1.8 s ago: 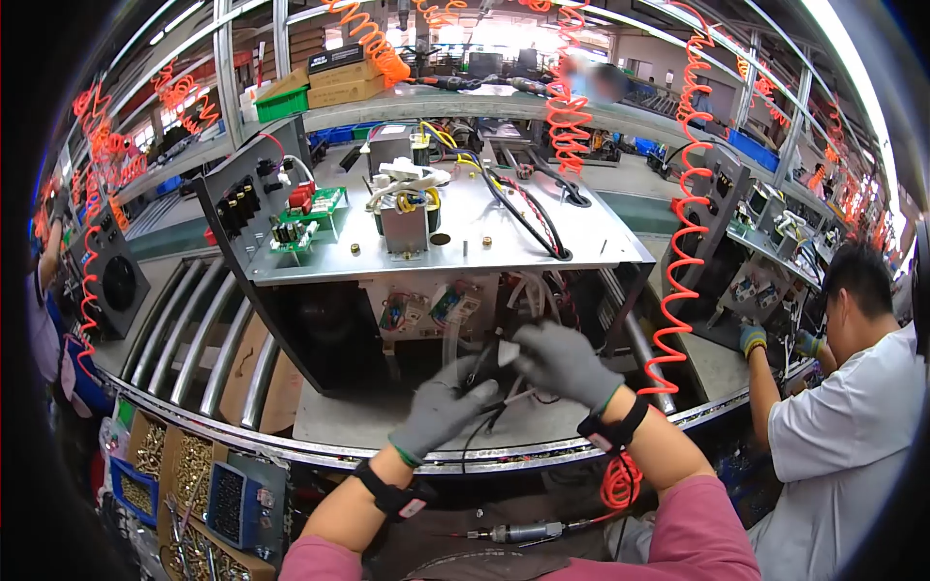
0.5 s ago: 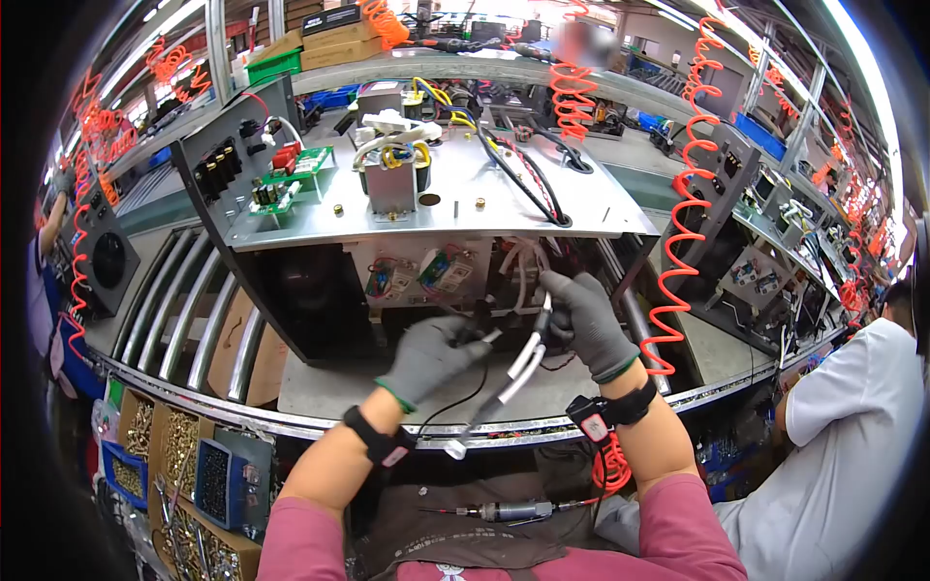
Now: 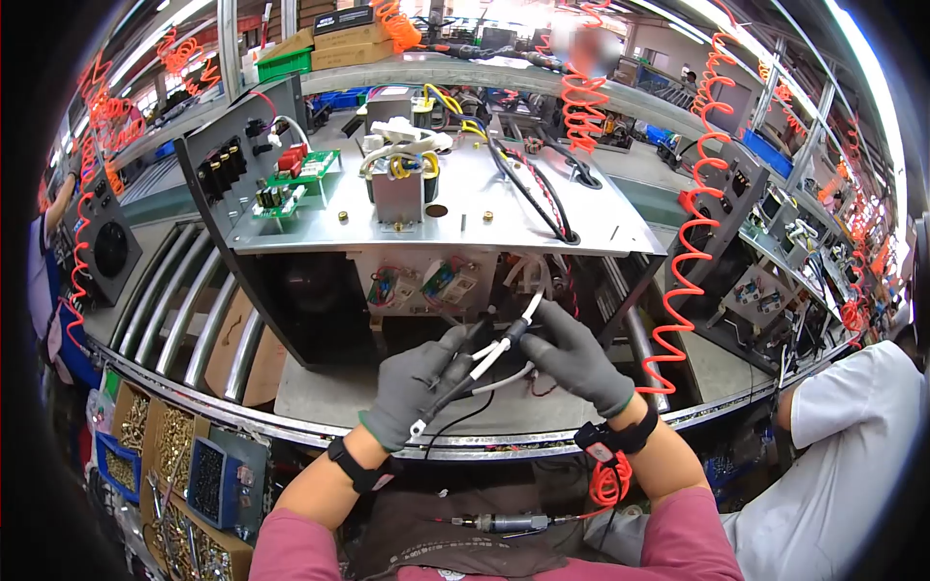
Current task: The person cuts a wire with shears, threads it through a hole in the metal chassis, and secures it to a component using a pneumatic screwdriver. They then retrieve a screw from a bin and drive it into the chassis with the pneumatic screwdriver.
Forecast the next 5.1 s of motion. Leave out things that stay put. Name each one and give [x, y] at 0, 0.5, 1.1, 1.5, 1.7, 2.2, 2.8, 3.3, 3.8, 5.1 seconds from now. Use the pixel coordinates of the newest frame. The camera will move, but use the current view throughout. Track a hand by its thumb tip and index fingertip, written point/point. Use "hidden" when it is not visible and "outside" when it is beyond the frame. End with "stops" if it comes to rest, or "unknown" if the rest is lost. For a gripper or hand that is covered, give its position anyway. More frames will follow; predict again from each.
long white cable with black band and ring terminal: [509, 340] [525, 342] [527, 352] [551, 348] [534, 353] [532, 347] [528, 347] [529, 326] [526, 325] [515, 336]
short grey-white cable with ring terminal: [494, 383] [471, 373] [487, 369] [497, 366] [497, 366] [497, 366] [497, 366] [497, 366] [497, 366] hidden
left hand: [470, 363]/[464, 330] [458, 310]/[460, 310] [475, 291]/[480, 290] [477, 287]/[482, 284] [479, 284]/[485, 288] [453, 368]/[444, 361] [468, 438]/[469, 421] [467, 306]/[468, 307] [470, 312]/[472, 313] [467, 404]/[485, 392]
right hand: [530, 337]/[522, 307] [500, 331]/[504, 311] [515, 343]/[521, 324] [521, 320]/[522, 295] [521, 326]/[515, 293] [514, 336]/[517, 314] [523, 331]/[544, 306] [546, 345]/[566, 337] [545, 343]/[565, 331] [522, 374]/[510, 348]

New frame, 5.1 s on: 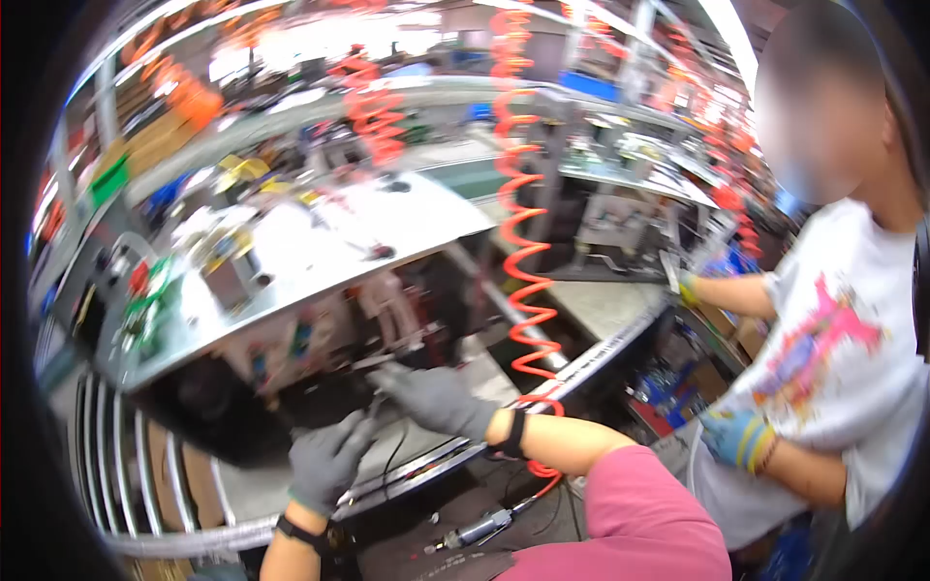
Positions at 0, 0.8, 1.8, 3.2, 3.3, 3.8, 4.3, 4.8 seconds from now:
left hand: [363, 441]/[370, 424] [379, 382]/[372, 361] [348, 413]/[343, 395] [307, 382]/[300, 371] [304, 381]/[296, 366] [320, 359]/[317, 357] [326, 401]/[328, 380] [413, 406]/[402, 391]
right hand: [401, 392]/[378, 373] [403, 379]/[384, 370] [385, 373]/[372, 369] [360, 368]/[342, 354] [362, 367]/[347, 356] [374, 365]/[353, 351] [426, 371]/[436, 342] [407, 382]/[408, 373]

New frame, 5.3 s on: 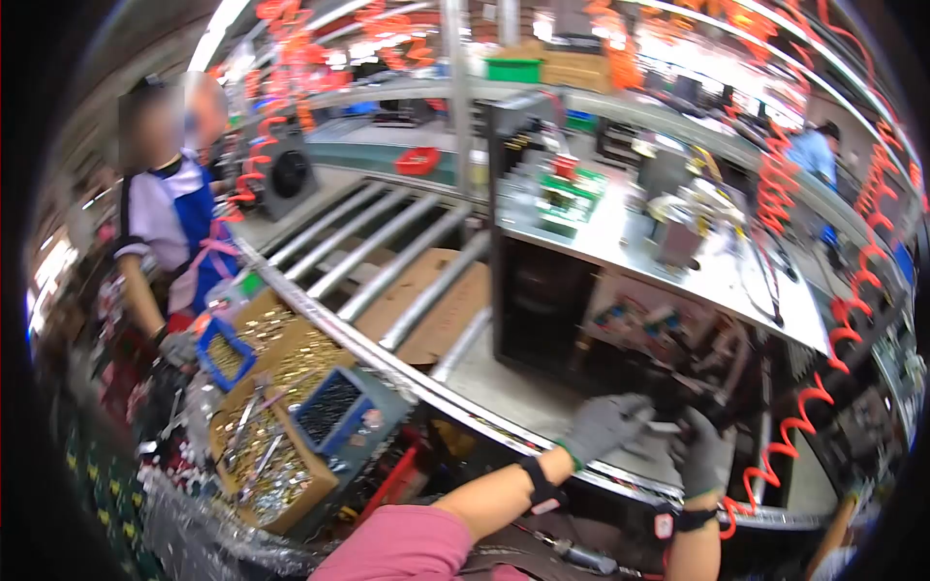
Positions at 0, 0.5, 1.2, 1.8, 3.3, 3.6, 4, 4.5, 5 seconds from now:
silver pneumatic screwdriver: [584, 558] [584, 558] [584, 558] [584, 558] hidden hidden [605, 555] [625, 540] [625, 536]
short grey-white cable with ring terminal: [664, 427] [667, 420] [649, 390] hidden hidden hidden [664, 404] stops
left hand: [650, 415]/[642, 403] [638, 416]/[645, 412] [608, 356]/[607, 359] [612, 365]/[605, 363] [232, 516]/[219, 506] [229, 517]/[222, 509] [212, 497]/[206, 492] [513, 428]/[514, 411] [559, 387]/[556, 377]
right hand: [693, 415]/[693, 412] [698, 392]/[683, 412] [665, 390]/[655, 400] [649, 457]/[650, 455] [583, 549]/[585, 538] [578, 560]/[584, 541] [596, 568]/[602, 550] [609, 563]/[621, 538] [607, 552]/[622, 528]

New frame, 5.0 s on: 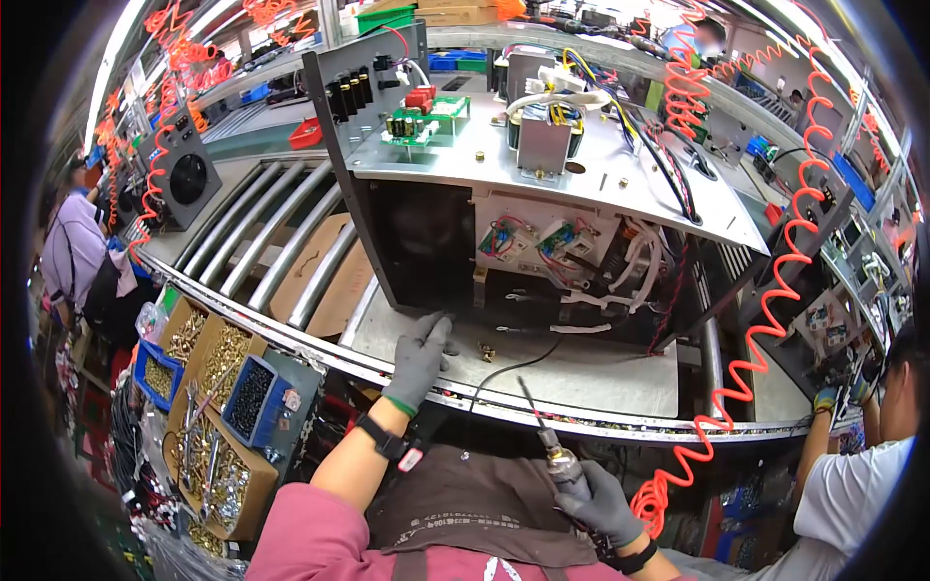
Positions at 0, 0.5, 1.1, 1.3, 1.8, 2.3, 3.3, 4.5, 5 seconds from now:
silver pneumatic screwdriver: [570, 478] [549, 462] [565, 473] [597, 458] [621, 449] [618, 446] [606, 438] [569, 425] [563, 413]
brass screw: hidden [488, 358] [513, 365] [574, 315] [611, 314] [609, 312] [585, 299] hidden hidden
left hand: [457, 328]/[455, 318] [485, 351]/[492, 349] [521, 343]/[526, 354] [568, 305]/[571, 305] [578, 291]/[570, 282] [552, 259]/[554, 274] [538, 275]/[548, 286] [554, 264]/[551, 286] [555, 253]/[552, 273]
right hand: [556, 498]/[567, 469] [539, 484]/[552, 458] [551, 498]/[559, 466] [580, 478]/[587, 452] [607, 464]/[610, 446] [607, 461]/[609, 444] [598, 454]/[591, 442] [577, 429]/[563, 440] [574, 423]/[558, 428]

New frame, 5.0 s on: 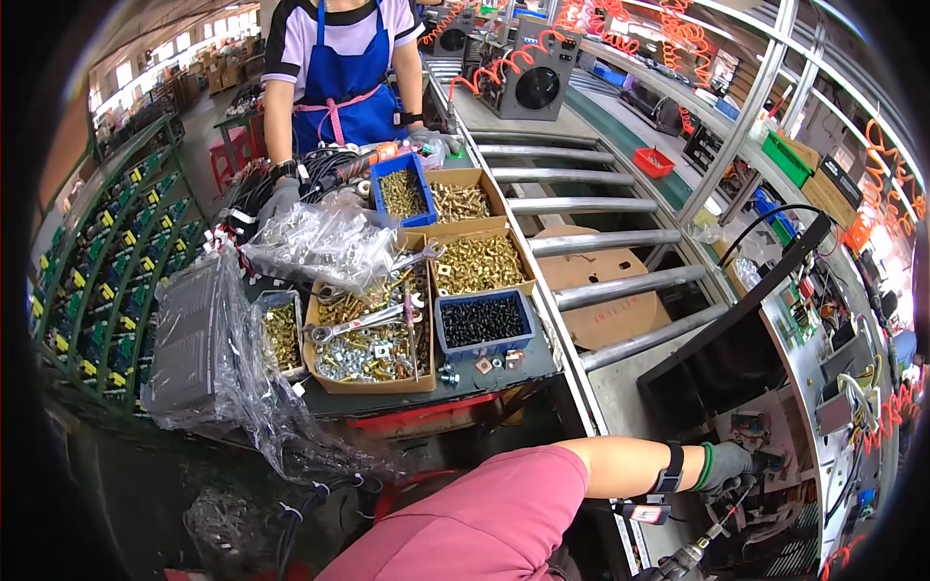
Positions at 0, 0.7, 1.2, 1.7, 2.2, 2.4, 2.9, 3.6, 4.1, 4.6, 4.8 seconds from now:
silver pneumatic screwdriver: [680, 562] [687, 557] [680, 568] [689, 559] [694, 556] [697, 554] [711, 563] [693, 565] [706, 566] [709, 561] [711, 559]
left hand: [763, 465]/[750, 476] [742, 489]/[742, 488] [751, 468]/[747, 476] [751, 457]/[745, 475] [756, 461]/[752, 472] [755, 465]/[753, 472] [722, 507]/[740, 493] [717, 504]/[720, 499] [718, 519]/[717, 514] [758, 487]/[752, 491] [754, 485]/[747, 493]
right hand: [674, 572]/[662, 567] [683, 571]/[675, 565] [693, 566]/[676, 556] [699, 560]/[678, 548] [703, 558]/[682, 546] [708, 555]/[686, 543] [725, 567]/[702, 552] [707, 567]/[689, 550] [721, 570]/[709, 550] [726, 563]/[706, 545] [726, 560]/[708, 543]

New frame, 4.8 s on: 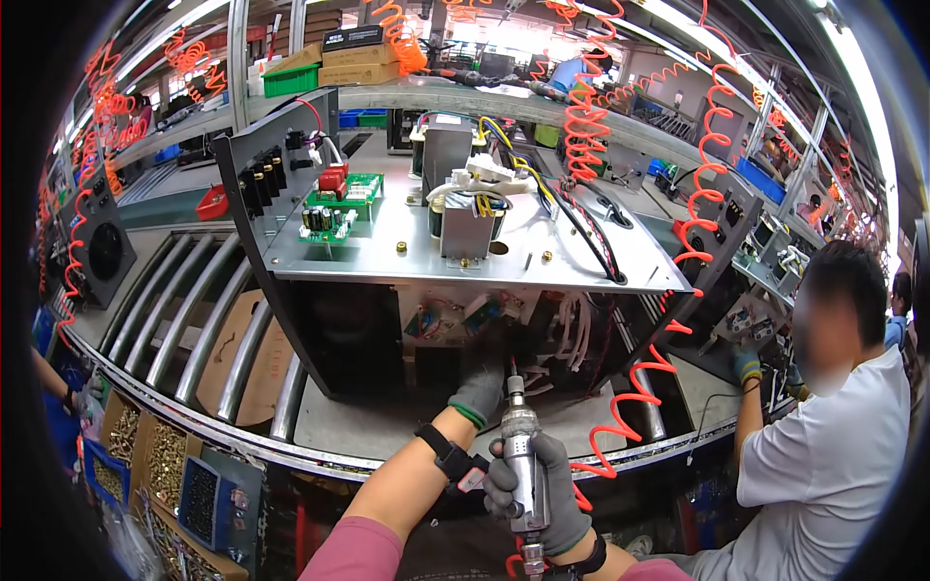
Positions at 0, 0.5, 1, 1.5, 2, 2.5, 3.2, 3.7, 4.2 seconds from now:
silver pneumatic screwdriver: [522, 453] [522, 445] [520, 449] [523, 461] [532, 511] [523, 505] [529, 509] [537, 512] [573, 495]
brass screw: hidden hidden hidden hidden [428, 429] [413, 439] [474, 425] [484, 437] [547, 379]
left hand: [500, 332]/[509, 336] [506, 382]/[501, 378] [511, 387]/[505, 373] [498, 344]/[504, 346] [431, 439]/[415, 413] [419, 420]/[416, 413] [473, 413]/[475, 419] [484, 423]/[484, 426] [458, 393]/[446, 378]
right hand: [540, 435]/[496, 450] [540, 427]/[497, 442] [530, 428]/[492, 440] [546, 435]/[503, 454] [523, 528]/[520, 510] [517, 521]/[518, 507] [527, 528]/[522, 511] [537, 532]/[527, 513] [565, 505]/[555, 488]

